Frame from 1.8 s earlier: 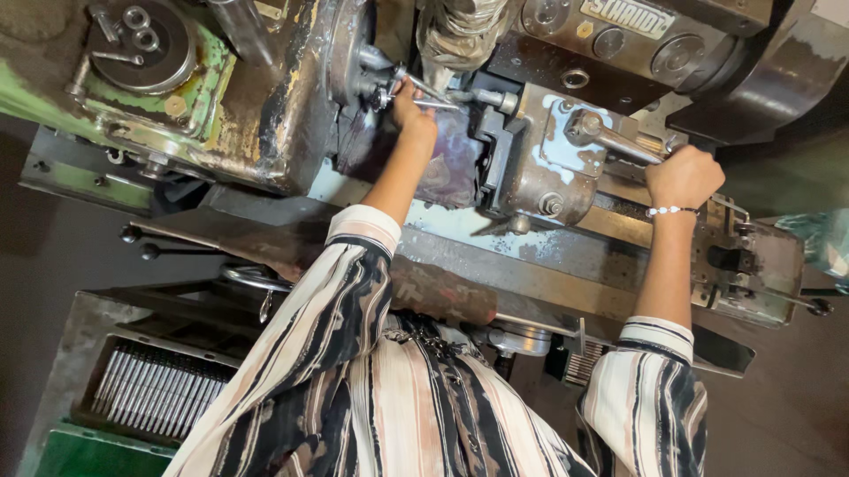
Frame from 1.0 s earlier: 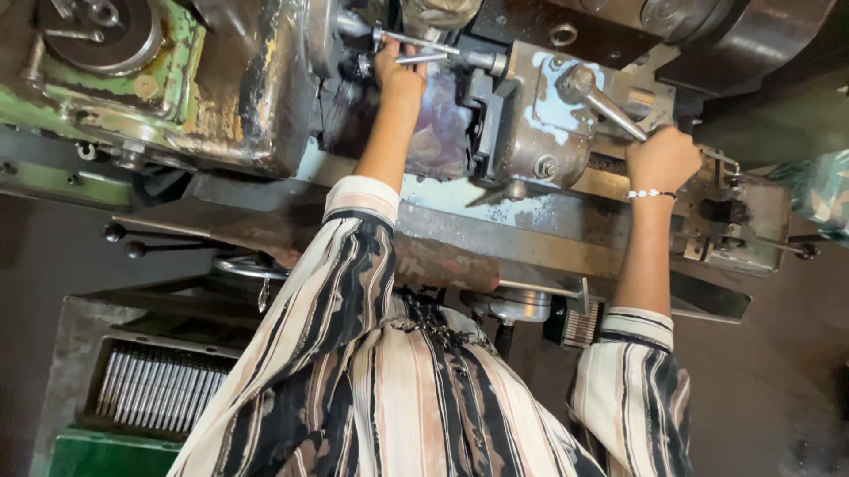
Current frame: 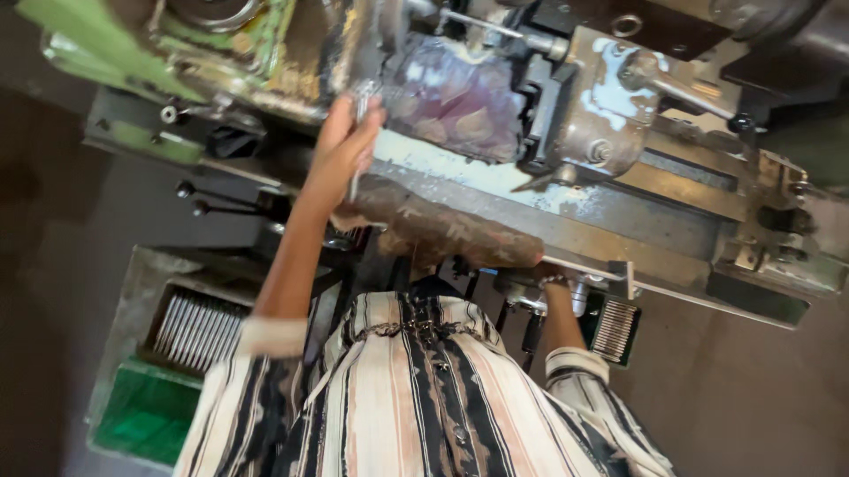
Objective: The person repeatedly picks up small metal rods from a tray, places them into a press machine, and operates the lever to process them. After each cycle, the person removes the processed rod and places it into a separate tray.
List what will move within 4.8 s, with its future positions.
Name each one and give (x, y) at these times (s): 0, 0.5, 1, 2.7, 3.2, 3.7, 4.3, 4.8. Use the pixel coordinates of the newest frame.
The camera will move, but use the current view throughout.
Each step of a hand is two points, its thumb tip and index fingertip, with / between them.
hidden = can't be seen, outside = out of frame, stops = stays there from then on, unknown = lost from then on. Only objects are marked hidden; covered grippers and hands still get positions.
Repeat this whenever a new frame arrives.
steel rod: (358, 148) (283, 295) (294, 341) hidden hidden hidden hidden hidden
metal clamp collar: (363, 93) (283, 291) (293, 339) (423, 294) (435, 300) (441, 305) (345, 288) (325, 291)
small metal key wrench: hidden (344, 282) (317, 311) (436, 292) (448, 296) (454, 303) (360, 285) (342, 295)
left hand: (371, 124)/(372, 113) (298, 282)/(294, 285) (310, 324)/(298, 335) (296, 270)/(296, 267) unknown
right hand: (531, 243)/(534, 249) (359, 279)/(356, 290) (334, 308)/(328, 321) (435, 291)/(440, 289) (446, 295)/(450, 293) (450, 301)/(455, 299) (361, 285)/(363, 283) (343, 299)/(343, 292)

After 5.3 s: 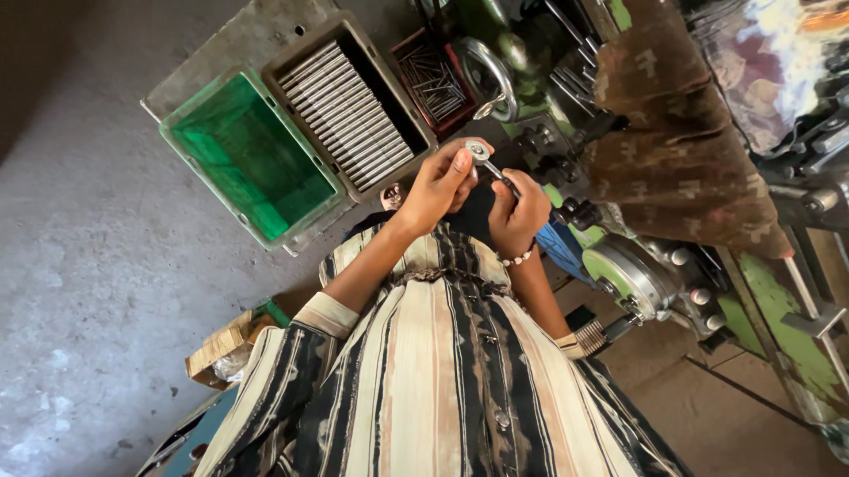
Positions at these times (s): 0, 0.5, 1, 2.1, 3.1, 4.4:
steel rod: (474, 154) (496, 191) hidden (545, 130) (646, 164) outside
metal clamp collar: (476, 151) (499, 190) hidden (562, 119) (662, 162) outside
small metal key wrench: (499, 174) hidden hidden (602, 165) (682, 210) hidden
left hand: (464, 153)/(484, 154) (504, 209)/(499, 170) (479, 223)/(482, 184) (590, 153)/(565, 158) (686, 192)/(625, 199) outside
right hand: (497, 179)/(509, 174) (520, 187)/(505, 205) (466, 197)/(474, 221) (592, 169)/(638, 169) (683, 222)/(698, 209) outside

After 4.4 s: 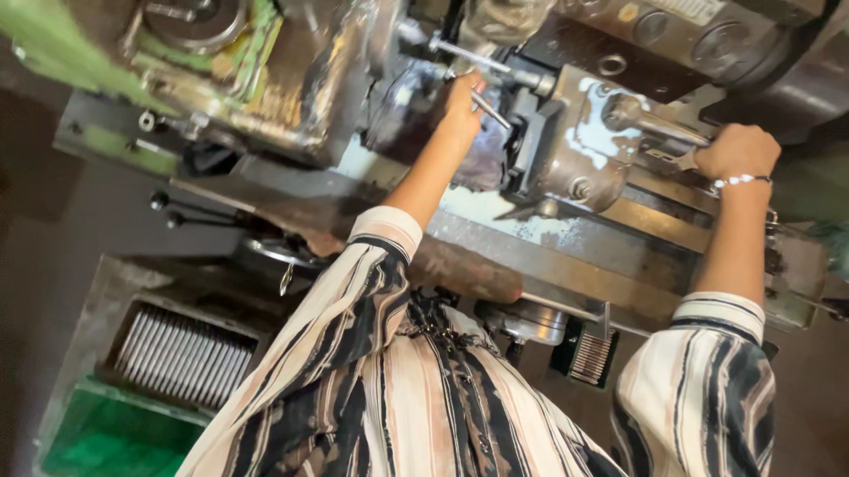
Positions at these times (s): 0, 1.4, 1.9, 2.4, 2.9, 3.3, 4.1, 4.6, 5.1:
steel rod: (470, 56) (476, 88) (468, 75) (465, 66) (462, 57) (459, 87) (375, 104) (300, 316) (285, 350)
steel rod: (488, 109) (490, 62) (485, 50) (480, 40) (485, 34) (488, 69) (488, 69) (488, 69) hidden
metal clamp collar: (451, 76) (449, 56) (442, 46) (435, 37) (430, 32) (431, 41) hidden hidden hidden
metal clamp collar: (435, 42) (431, 77) (425, 64) (417, 56) (415, 57) (419, 59) (375, 84) (296, 316) (277, 353)
left hand: (479, 66)/(477, 64) (456, 58)/(453, 58) (448, 46)/(446, 46) (441, 38)/(443, 39) (436, 36)/(439, 39) (429, 44)/(439, 39) (387, 107)/(379, 104) (319, 302)/(307, 307) (303, 331)/(285, 342)
right hand: (704, 151)/(725, 149) (713, 146)/(729, 149) (710, 148)/(726, 146) (710, 145)/(727, 145) (687, 157)/(705, 155) (731, 184)/(752, 193) (520, 262)/(525, 251) (365, 293)/(361, 304) (332, 313)/(326, 323)

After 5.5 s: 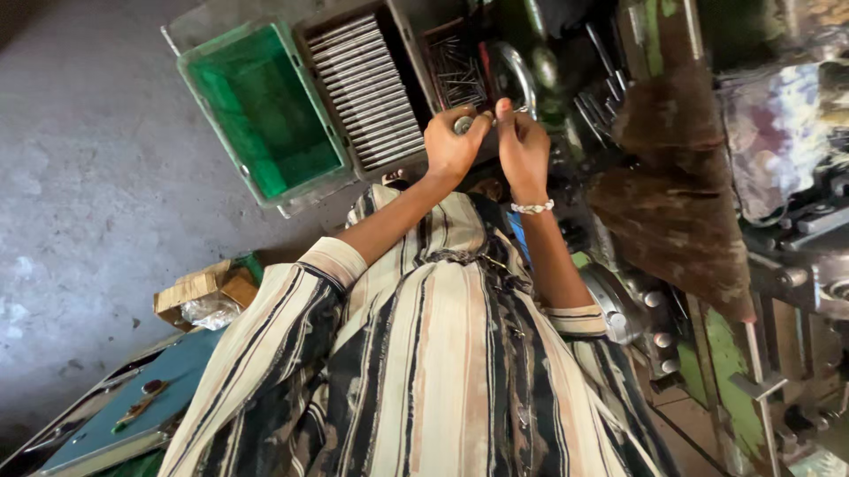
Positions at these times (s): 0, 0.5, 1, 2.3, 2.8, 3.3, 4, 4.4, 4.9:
steel rod: (463, 126) (453, 174) hidden hidden hidden hidden hidden hidden hidden
steel rod: hidden hidden hidden hidden hidden hidden hidden (566, 58) (552, 87)
metal clamp collar: (463, 125) (519, 158) (565, 185) (547, 237) (538, 265) (539, 256) (541, 257) (538, 244) (530, 229)
small metal key wrench: (525, 145) (557, 176) (584, 203) (561, 248) (550, 274) hidden hidden (552, 253) (545, 238)
left hand: (486, 119)/(477, 128) (445, 125)/(459, 131) (475, 98)/(473, 129) unknown
right hand: (502, 111)/(497, 132) (467, 121)/(482, 133) (586, 196)/(588, 198) (562, 242)/(566, 244) (550, 271)/(553, 271) (550, 258)/(555, 261) (555, 262)/(560, 264) (554, 251)/(557, 252) (543, 234)/(549, 236)

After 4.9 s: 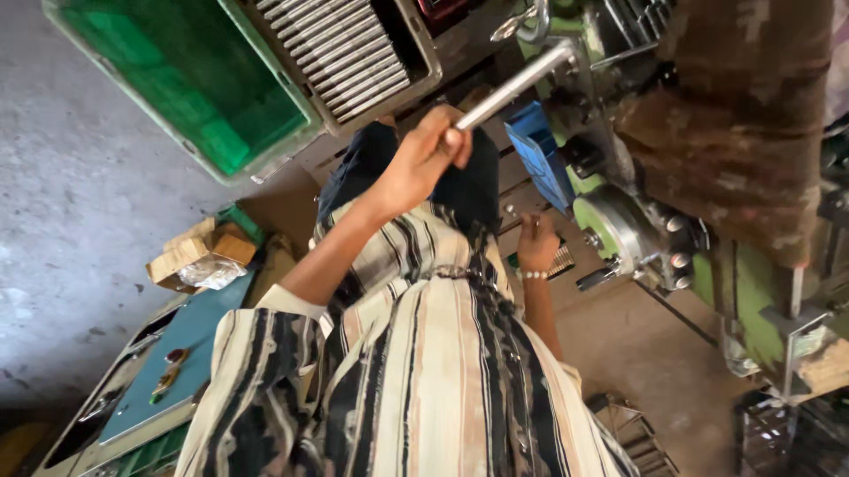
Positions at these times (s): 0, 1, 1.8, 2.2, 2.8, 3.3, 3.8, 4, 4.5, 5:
steel rod: (512, 87) (585, 151) (592, 183) (604, 187) (685, 225) (700, 212) (716, 200) (795, 181) outside outside
metal clamp collar: (511, 209) (607, 162) (621, 170) (632, 181) (684, 223) (804, 124) (808, 167) (832, 166) outside outside
small metal key wrench: (527, 217) (626, 202) (635, 213) (646, 227) (650, 216) (780, 216) (787, 215) outside outside hidden
left hand: (457, 141)/(461, 146) (579, 165)/(593, 153) (610, 147)/(590, 179) (622, 147)/(598, 192) (677, 253)/(698, 202) (801, 145)/(747, 141) (818, 198)/(753, 203) (841, 246)/(760, 210) outside/(819, 162) outside
right hand: (524, 213)/(531, 214) (630, 203)/(639, 201) (601, 212)/(634, 226) (613, 222)/(648, 235) (671, 237)/(638, 226) (789, 228)/(748, 225) (757, 226)/(803, 236) (839, 251)/outside outside outside

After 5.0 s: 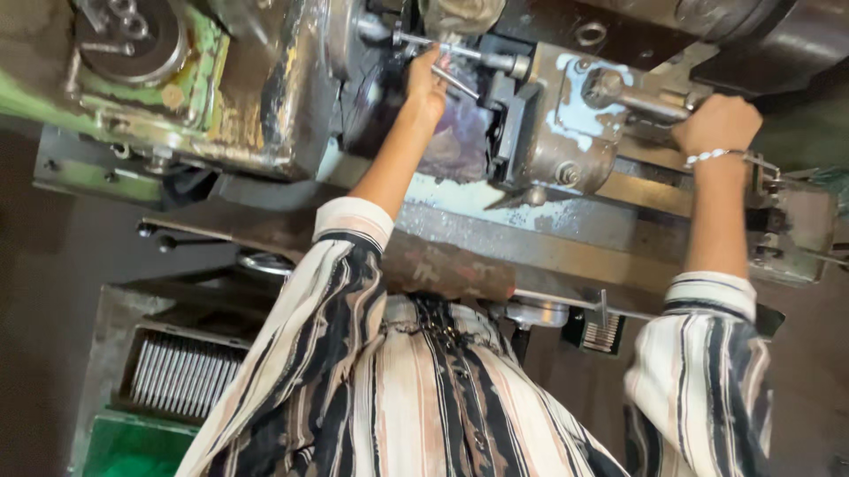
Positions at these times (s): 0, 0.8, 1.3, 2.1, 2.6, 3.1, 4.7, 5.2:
steel rod: (440, 45) (425, 50) (429, 47) (282, 276) outside outside hidden hidden
steel rod: (452, 81) (427, 37) (437, 26) (431, 94) (431, 94) hidden hidden hidden
metal clamp collar: (398, 34) (377, 58) (375, 55) (276, 157) (245, 416) (315, 426) (485, 387) (454, 377)
metal clamp collar: (434, 93) (395, 25) (392, 18) hidden hidden hidden hidden hidden
small metal key wrench: hidden hidden hidden hidden hidden (355, 385) (504, 387) (471, 377)
steel lever with black knob: (651, 103) (646, 91) (639, 93) (621, 136) hidden hidden hidden hidden
left hand: (439, 42)/(440, 39) (402, 23)/(398, 25) (399, 19)/(404, 19) (290, 169)/(307, 169) (260, 396)/(256, 409) (336, 411)/(324, 417) unknown
right hand: (678, 125)/(709, 123) (684, 119)/(699, 119) (666, 135)/(684, 134) (567, 311)/(566, 308) (477, 328)/(478, 326) (360, 379)/(355, 394) (498, 387)/(504, 384) (467, 380)/(475, 378)

